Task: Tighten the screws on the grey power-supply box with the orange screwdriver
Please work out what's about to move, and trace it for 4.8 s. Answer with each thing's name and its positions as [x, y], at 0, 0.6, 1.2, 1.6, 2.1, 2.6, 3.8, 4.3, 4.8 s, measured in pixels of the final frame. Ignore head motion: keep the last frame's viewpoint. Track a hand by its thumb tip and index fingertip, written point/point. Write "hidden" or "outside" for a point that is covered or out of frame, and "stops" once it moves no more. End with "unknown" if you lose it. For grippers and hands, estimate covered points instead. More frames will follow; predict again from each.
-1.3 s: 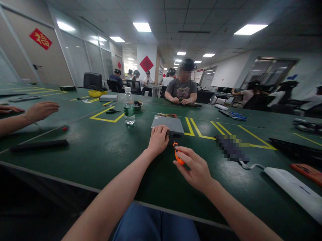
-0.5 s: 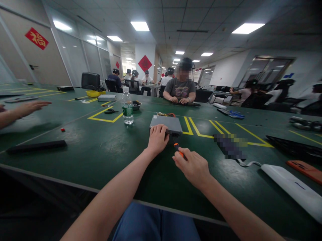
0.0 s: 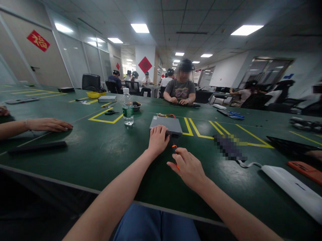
orange and black screwdriver: [176, 153] [174, 153] [175, 153] [176, 154] [178, 155] [177, 157] [194, 145] [189, 140] [193, 136]
left hand: [168, 136]/[168, 131] [168, 135]/[168, 130] [168, 136]/[168, 131] [168, 136]/[168, 131] [168, 135]/[168, 131] [168, 135]/[168, 131] [155, 127]/[148, 121] [156, 128]/[156, 130] [153, 126]/[154, 127]
right hand: [169, 161]/[173, 159] [173, 164]/[169, 156] [175, 164]/[170, 154] [175, 160]/[174, 158] [176, 156]/[178, 160] [173, 157]/[175, 156] [189, 144]/[189, 143] [185, 141]/[186, 139] [188, 139]/[191, 137]

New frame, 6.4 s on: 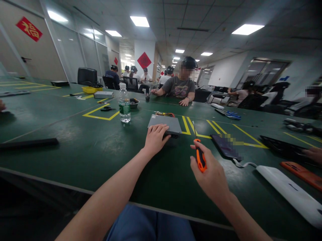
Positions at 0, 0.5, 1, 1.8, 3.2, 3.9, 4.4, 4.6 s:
orange and black screwdriver: [200, 153] [188, 162] [186, 160] [186, 155] [182, 158] [178, 158] [178, 158] [182, 159]
right hand: [192, 158]/[193, 143] [185, 165]/[182, 155] [186, 164]/[183, 159] [185, 165]/[183, 158] [179, 172]/[177, 163] [176, 172]/[174, 161] [176, 170]/[174, 162] [178, 168]/[179, 163]

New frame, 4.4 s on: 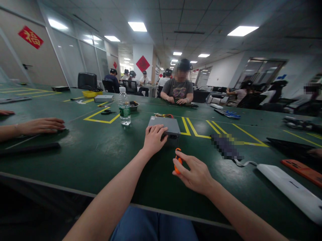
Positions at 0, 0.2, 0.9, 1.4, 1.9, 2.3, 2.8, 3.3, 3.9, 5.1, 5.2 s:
orange and black screwdriver: [178, 159] [183, 159] [187, 154] [189, 153] [187, 153] [189, 152] [186, 153] [180, 152] [176, 155] [171, 155] [173, 155]
right hand: [176, 171]/[174, 163] [179, 169]/[179, 163] [186, 161]/[181, 159] [186, 159]/[184, 157] [184, 160]/[184, 159] [186, 159]/[183, 158] [187, 159]/[183, 160] [182, 158]/[177, 159] [176, 164]/[168, 158] [173, 172]/[167, 163] [173, 171]/[170, 162]

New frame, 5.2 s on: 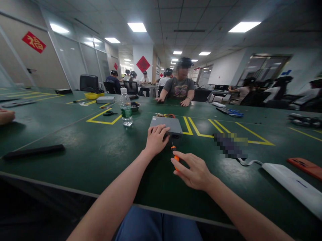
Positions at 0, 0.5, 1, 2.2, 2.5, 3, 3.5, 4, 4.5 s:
right hand: [176, 171]/[172, 162] [174, 170]/[168, 160] [176, 168]/[171, 158] [179, 162]/[177, 157] [177, 161]/[174, 155] [172, 166]/[171, 159] [173, 166]/[172, 157] [174, 162]/[173, 156] [178, 161]/[172, 156]

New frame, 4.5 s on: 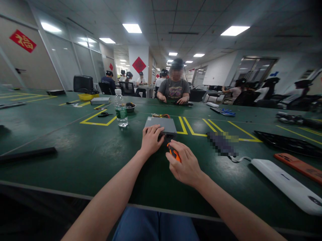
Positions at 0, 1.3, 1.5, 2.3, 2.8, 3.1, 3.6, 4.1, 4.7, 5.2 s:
orange and black screwdriver: [173, 151] [191, 147] [201, 140] [192, 145] [179, 155] [181, 153] [182, 155] [182, 155] [181, 158] [181, 161]
right hand: [172, 160]/[166, 155] [186, 147]/[188, 143] [197, 142]/[200, 138] [188, 146]/[190, 142] [177, 158]/[177, 156] [178, 155]/[179, 152] [177, 157]/[179, 157] [178, 157]/[178, 156] [178, 157]/[179, 158] [179, 161]/[179, 163]

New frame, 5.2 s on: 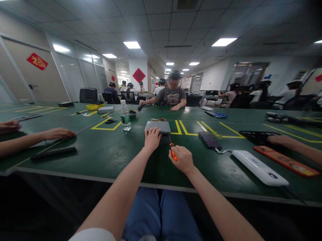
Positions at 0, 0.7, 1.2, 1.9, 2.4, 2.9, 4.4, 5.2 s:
orange and black screwdriver: [173, 151] [177, 149] [173, 153] [169, 157] [170, 154] [171, 154] [168, 154] [171, 151]
left hand: [160, 135]/[162, 130] [158, 135]/[161, 130] [157, 138]/[160, 133] [158, 138]/[160, 133] [159, 139]/[160, 132] [159, 139]/[160, 132] [158, 141]/[159, 132] [158, 141]/[155, 132]
right hand: [172, 151]/[172, 153] [178, 150]/[177, 148] [173, 154]/[175, 154] [168, 151]/[168, 155] [166, 155]/[173, 151] [170, 155]/[168, 148] [166, 154]/[166, 151] [168, 152]/[169, 147]

